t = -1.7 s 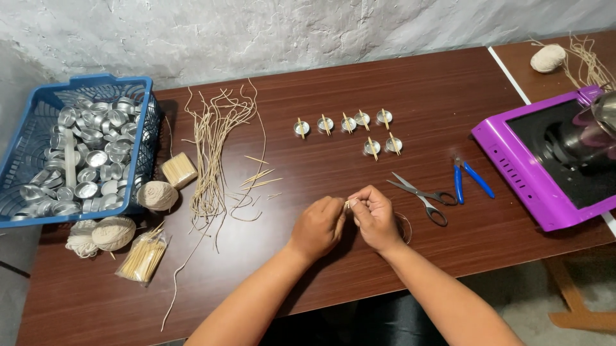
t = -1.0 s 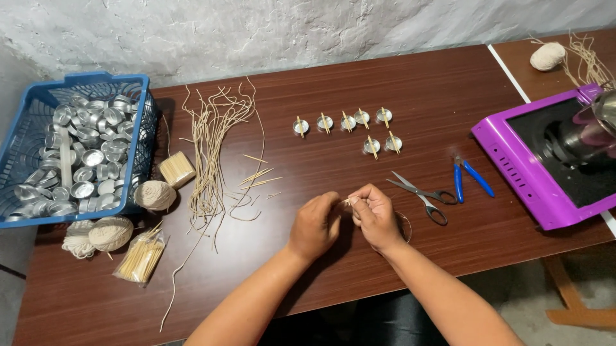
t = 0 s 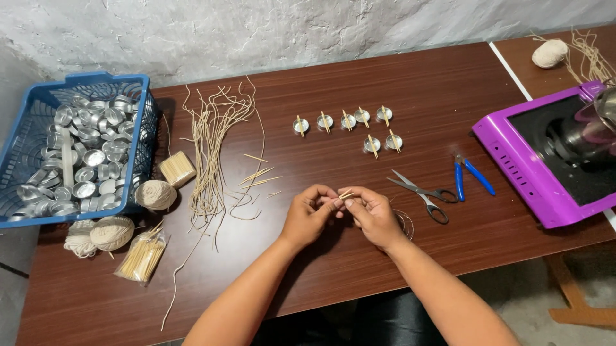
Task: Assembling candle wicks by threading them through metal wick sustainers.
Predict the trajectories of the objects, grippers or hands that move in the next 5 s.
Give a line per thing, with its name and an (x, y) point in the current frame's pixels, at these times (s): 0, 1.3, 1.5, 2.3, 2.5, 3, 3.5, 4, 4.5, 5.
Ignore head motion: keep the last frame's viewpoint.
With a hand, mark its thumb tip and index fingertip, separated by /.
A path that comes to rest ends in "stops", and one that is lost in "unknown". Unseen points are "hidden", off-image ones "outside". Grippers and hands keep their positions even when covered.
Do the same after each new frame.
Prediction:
pair of wooden toothpicks: (345, 195) (346, 197) (347, 198) (345, 199) (344, 199) (344, 201) (345, 203) stops
left hand: (340, 201)/(338, 197) (342, 202)/(342, 197) (341, 202)/(342, 197) (340, 201)/(340, 201) (340, 202)/(340, 204) (341, 204)/(340, 206) (342, 206)/(347, 205) (339, 214)/(345, 215) (341, 215)/(344, 220) (344, 211)/(346, 217)
right hand: (346, 200)/(339, 190) (342, 201)/(344, 188) (344, 204)/(346, 191) (345, 203)/(343, 195) (343, 203)/(341, 194) (342, 202)/(341, 196) stops

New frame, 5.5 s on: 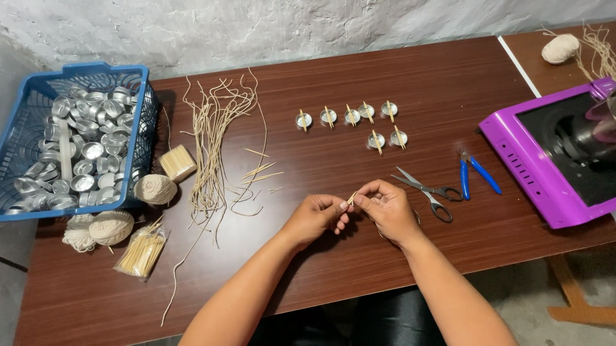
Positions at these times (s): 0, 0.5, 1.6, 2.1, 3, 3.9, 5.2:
beige wick string: (417, 215) (417, 216) (415, 217) (416, 216) (381, 234) (379, 234) (408, 216)
right hand: (350, 196)/(352, 189) (352, 196)/(351, 189) (350, 200)/(347, 194) (355, 201)/(351, 198) stops

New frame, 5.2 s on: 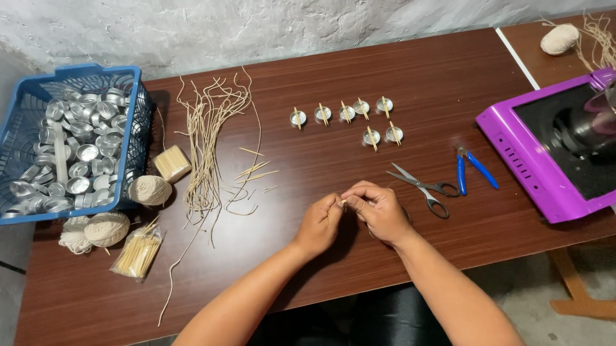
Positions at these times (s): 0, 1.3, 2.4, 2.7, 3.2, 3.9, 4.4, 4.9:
beige wick string: (404, 213) (411, 212) (408, 214) (408, 214) (406, 213) (405, 213) (370, 237) (408, 214)
left hand: (341, 202)/(342, 214) (337, 205)/(333, 212) (337, 205)/(336, 213) (337, 204)/(338, 215) (342, 206)/(339, 218) (340, 208)/(340, 221) (345, 215)/(335, 218) (339, 204)/(334, 212)
right hand: (346, 197)/(343, 199) (353, 194)/(349, 188) (357, 193)/(350, 180) (351, 194)/(346, 187) (351, 197)/(346, 201) (359, 210)/(344, 200) (356, 208)/(343, 205) (342, 207)/(341, 199)

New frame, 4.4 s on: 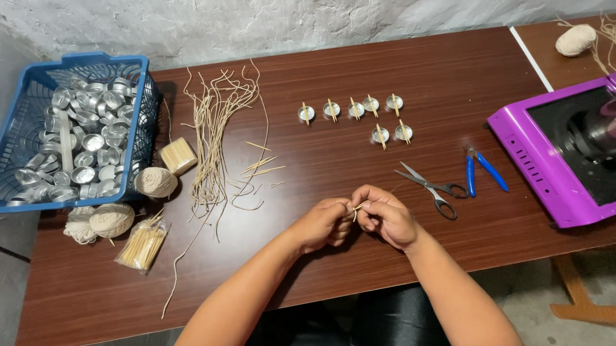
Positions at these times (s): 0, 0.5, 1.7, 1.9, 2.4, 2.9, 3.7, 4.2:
pair of wooden toothpicks: (357, 208) (349, 197) stops
beige wick string: (377, 235) (417, 214) stops
left hand: (353, 213)/(343, 216) (347, 202)/(341, 210) (347, 206)/(344, 214) (347, 205)/(343, 214) (348, 207)/(341, 210) (352, 205)/(347, 212) (353, 205)/(358, 210) (350, 200)/(354, 214)
right hand: (364, 206)/(351, 203) (349, 205)/(349, 196) (350, 205)/(347, 205) (351, 202)/(346, 202) (348, 199)/(343, 194) stops

